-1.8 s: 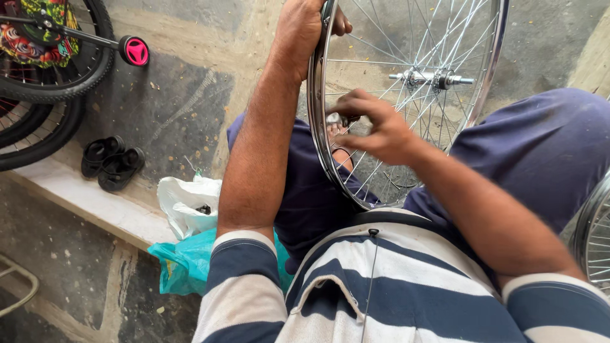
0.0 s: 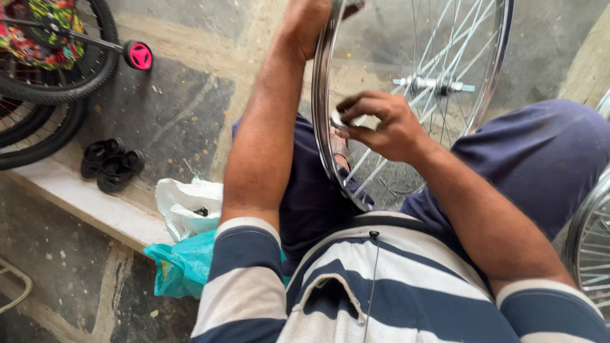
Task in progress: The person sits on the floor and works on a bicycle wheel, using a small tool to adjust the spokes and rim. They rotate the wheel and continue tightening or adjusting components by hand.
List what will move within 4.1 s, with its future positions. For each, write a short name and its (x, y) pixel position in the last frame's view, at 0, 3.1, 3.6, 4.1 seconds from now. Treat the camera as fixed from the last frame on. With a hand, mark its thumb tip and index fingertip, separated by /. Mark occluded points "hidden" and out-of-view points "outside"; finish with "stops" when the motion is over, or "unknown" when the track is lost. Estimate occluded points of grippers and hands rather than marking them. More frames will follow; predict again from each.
right hand: (344, 135)/(345, 121) (334, 136)/(337, 110) (335, 139)/(334, 119) (347, 135)/(345, 124)

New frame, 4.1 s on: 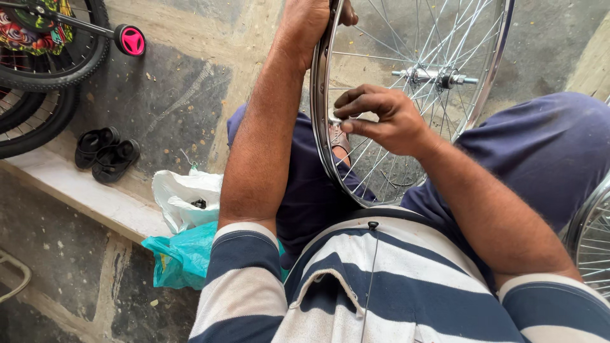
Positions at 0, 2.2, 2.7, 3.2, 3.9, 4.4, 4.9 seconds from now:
small round metal spoke wrench: (335, 116) (342, 110) (341, 104) (338, 109) (336, 109) (341, 107) (336, 103)
left hand: outside/(350, 9) outside/(358, 14) outside/(359, 5) outside outside outside outside
right hand: (346, 131)/(344, 119) (336, 118)/(342, 94) (345, 122)/(350, 110) (334, 123)/(339, 99) (333, 126)/(336, 116) (328, 115)/(332, 88) (337, 106)/(334, 98)

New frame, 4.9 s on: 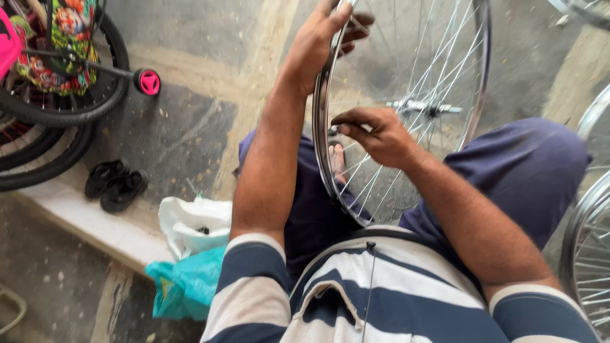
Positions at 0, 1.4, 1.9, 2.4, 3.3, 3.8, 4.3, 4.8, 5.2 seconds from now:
small round metal spoke wrench: (335, 129) (353, 141) (337, 145) (342, 147) (341, 146) (339, 146) (341, 148) (336, 146) (337, 135)
right hand: (337, 130)/(334, 125) (355, 149)/(353, 135) (343, 148)/(339, 146) (337, 164)/(338, 148) (338, 163)/(335, 139) (336, 161)/(339, 145) (337, 163)/(335, 138) (341, 161)/(342, 150) (342, 141)/(340, 133)

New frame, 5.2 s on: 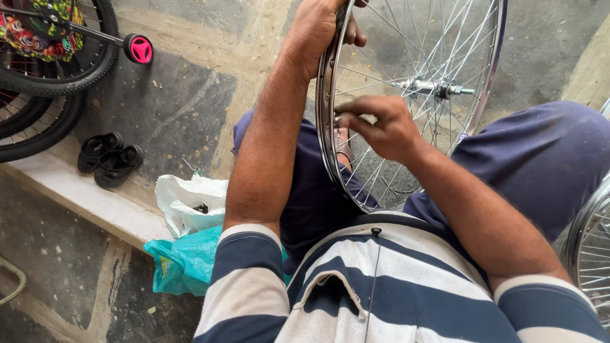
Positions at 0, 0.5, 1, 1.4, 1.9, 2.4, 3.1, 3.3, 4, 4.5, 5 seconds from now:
left hand: outside/(361, 7) outside/(359, 9) outside/(354, 12) outside/(355, 16) outside/(356, 14) outside/(363, 3) outside outside outside/(348, 3) stops
right hand: (344, 126)/(342, 117) (337, 139)/(336, 118) (342, 140)/(347, 116) (338, 135)/(339, 112) (339, 138)/(342, 111) (340, 139)/(335, 113) (355, 133)/(355, 119) (342, 127)/(338, 118) (344, 124)/(343, 125) (345, 113)/(338, 118) (347, 118)/(342, 122)

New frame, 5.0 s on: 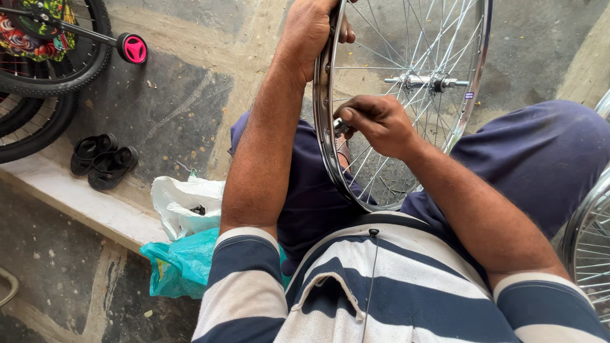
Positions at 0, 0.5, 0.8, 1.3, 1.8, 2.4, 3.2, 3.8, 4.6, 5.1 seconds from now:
small round metal spoke wrench: (340, 126) (337, 130) (343, 130) (351, 112) (341, 123) (337, 122) (338, 120) (342, 126) (341, 122) (349, 122)
left hand: outside/(351, 3) outside/(349, 0) outside outside outside outside outside/(346, 8) outside outside/(355, 3) outside
right hand: (346, 117)/(340, 121) (338, 145)/(336, 127) (335, 147)/(333, 121) (352, 135)/(353, 118) (334, 133)/(336, 110) (340, 137)/(338, 122) (344, 123)/(341, 118) (337, 138)/(340, 111) (345, 133)/(338, 117) (352, 142)/(353, 129)

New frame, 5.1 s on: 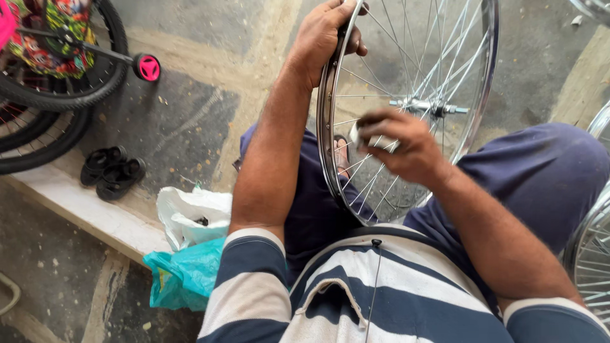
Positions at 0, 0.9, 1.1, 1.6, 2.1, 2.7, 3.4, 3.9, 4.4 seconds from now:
small round metal spoke wrench: (356, 133) (347, 126) (348, 126) (346, 127) (347, 127) (348, 128) (347, 151) (345, 127) (344, 131)
left hand: (351, 1)/(364, 12) (359, 4)/(363, 29) (358, 5)/(369, 18) (356, 4)/(367, 17) (356, 5)/(366, 18) (353, 5)/(364, 19) (352, 9)/(365, 25) outside/(365, 18) outside/(364, 20)
right hand: (358, 153)/(359, 140) (342, 142)/(349, 124) (343, 146)/(345, 124) (341, 144)/(348, 124) (343, 144)/(343, 119) (340, 140)/(345, 116) (352, 154)/(350, 143) (347, 133)/(342, 127) (341, 146)/(343, 129)

